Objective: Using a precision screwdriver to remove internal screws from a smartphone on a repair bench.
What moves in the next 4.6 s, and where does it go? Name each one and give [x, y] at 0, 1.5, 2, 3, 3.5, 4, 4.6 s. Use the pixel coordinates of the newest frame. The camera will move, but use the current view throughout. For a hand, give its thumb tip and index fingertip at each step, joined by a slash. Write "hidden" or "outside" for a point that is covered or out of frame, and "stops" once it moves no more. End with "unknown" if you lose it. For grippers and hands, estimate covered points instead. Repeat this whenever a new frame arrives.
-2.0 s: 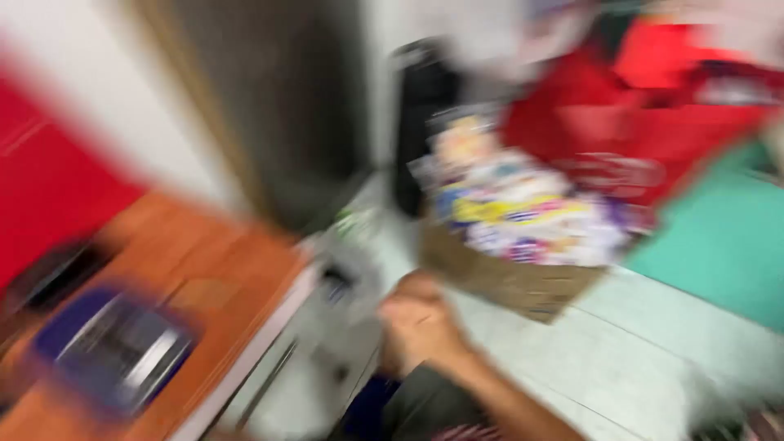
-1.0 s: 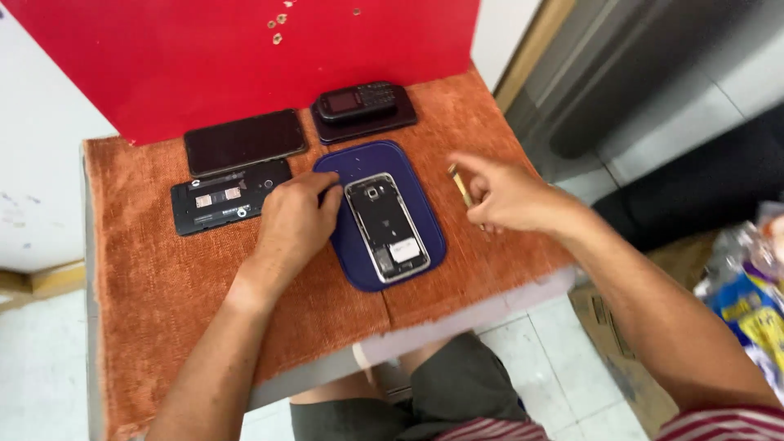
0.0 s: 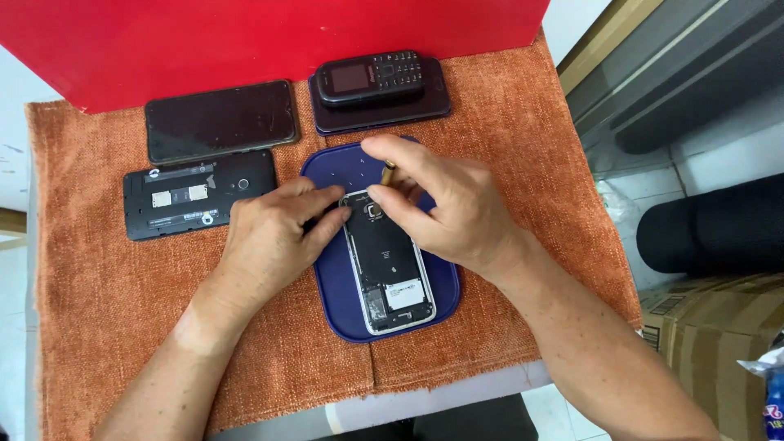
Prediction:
gold precision screwdriver: [387, 176] [369, 203] hidden hidden hidden hidden hidden
left hand: [344, 210]/[342, 188] [344, 211]/[343, 192] [344, 212]/[343, 189] [361, 282]/[339, 195] [346, 275]/[334, 205] [353, 278]/[341, 194] [351, 277]/[342, 198]
right hand: [373, 185]/[371, 144] [351, 181]/[364, 193] [345, 192]/[329, 187] [343, 190]/[325, 186] [366, 202]/[313, 179] [351, 201]/[315, 187] [351, 189]/[310, 176]

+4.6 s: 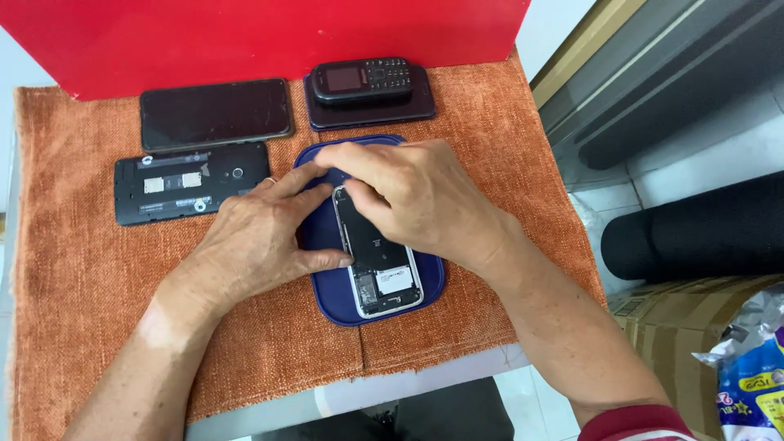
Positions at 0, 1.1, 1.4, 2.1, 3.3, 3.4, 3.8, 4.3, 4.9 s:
left hand: [346, 264]/[338, 189] [348, 261]/[343, 188] [358, 266]/[339, 175] [360, 271]/[327, 151] [358, 270]/[336, 180] stops
right hand: [354, 172]/[318, 157] [359, 176]/[336, 167] [356, 177]/[315, 159] [355, 182]/[309, 158] [351, 167]/[344, 158] [352, 166]/[342, 155] [350, 170]/[320, 162] [372, 185]/[326, 160] [373, 171]/[342, 161]

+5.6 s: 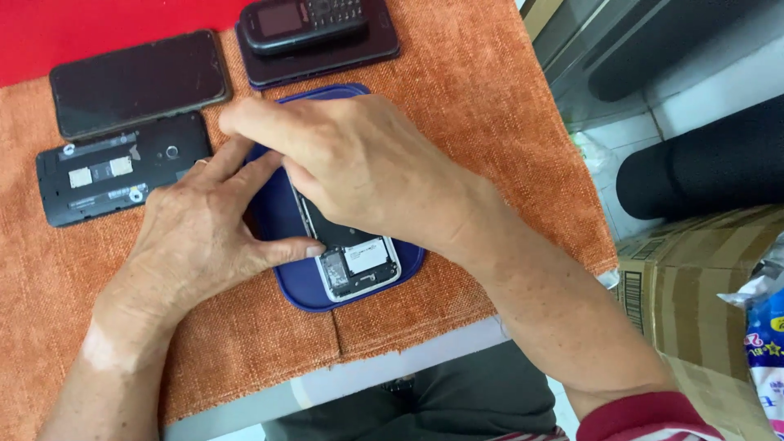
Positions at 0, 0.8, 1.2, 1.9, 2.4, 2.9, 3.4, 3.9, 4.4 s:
left hand: [319, 253]/[285, 151] [318, 258]/[294, 156] [313, 262]/[295, 158] [317, 264]/[297, 159] [325, 259]/[301, 153] [324, 260]/[295, 158] [326, 256]/[292, 157] [325, 260]/[284, 142] [324, 262]/[287, 155]
right hand: [299, 146]/[234, 128] [297, 145]/[233, 123] [284, 147]/[227, 128] [305, 139]/[247, 124] [293, 128]/[273, 131] [303, 132]/[277, 98] [307, 151]/[239, 124] [287, 144]/[232, 122] [276, 134]/[269, 123]

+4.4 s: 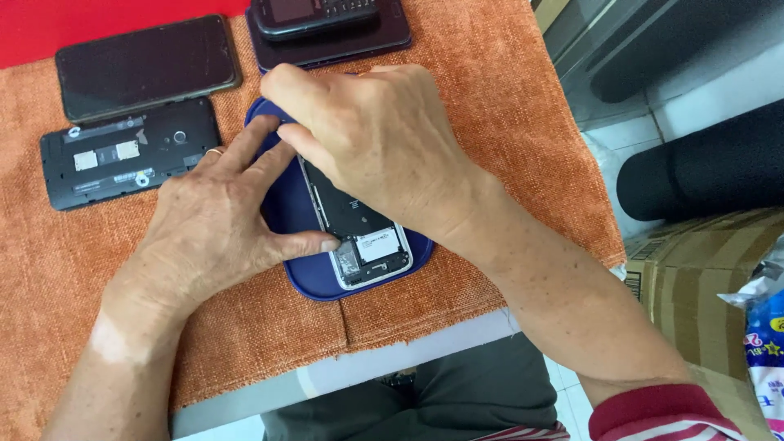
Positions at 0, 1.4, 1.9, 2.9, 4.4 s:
right hand: [287, 114]/[281, 101] [318, 130]/[238, 90] [294, 125]/[249, 87] [306, 126]/[253, 80] [294, 135]/[248, 94]

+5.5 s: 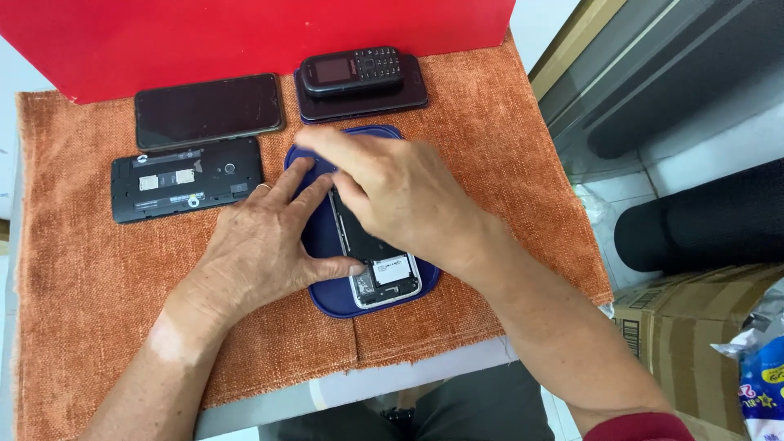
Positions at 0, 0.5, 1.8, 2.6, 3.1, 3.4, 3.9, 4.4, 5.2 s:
gold precision screwdriver: hidden hidden hidden hidden hidden hidden [357, 156] [364, 182] hidden
right hand: [342, 169]/[300, 131] [340, 156]/[321, 127] [362, 159]/[326, 140] [358, 165]/[315, 157] [346, 154]/[320, 130] [340, 157]/[317, 137] [343, 159]/[308, 136] [352, 168]/[300, 141] [365, 165]/[322, 147]

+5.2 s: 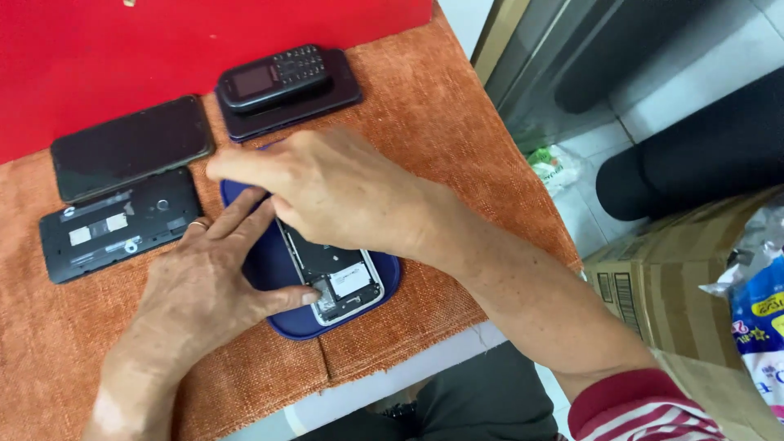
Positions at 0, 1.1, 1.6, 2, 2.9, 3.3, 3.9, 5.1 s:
right hand: [285, 184]/[228, 175] [252, 184]/[223, 163] [270, 184]/[220, 167] [261, 196]/[219, 176] [256, 174]/[243, 162] [260, 181]/[217, 170] [283, 190]/[207, 172] [264, 169]/[258, 165]

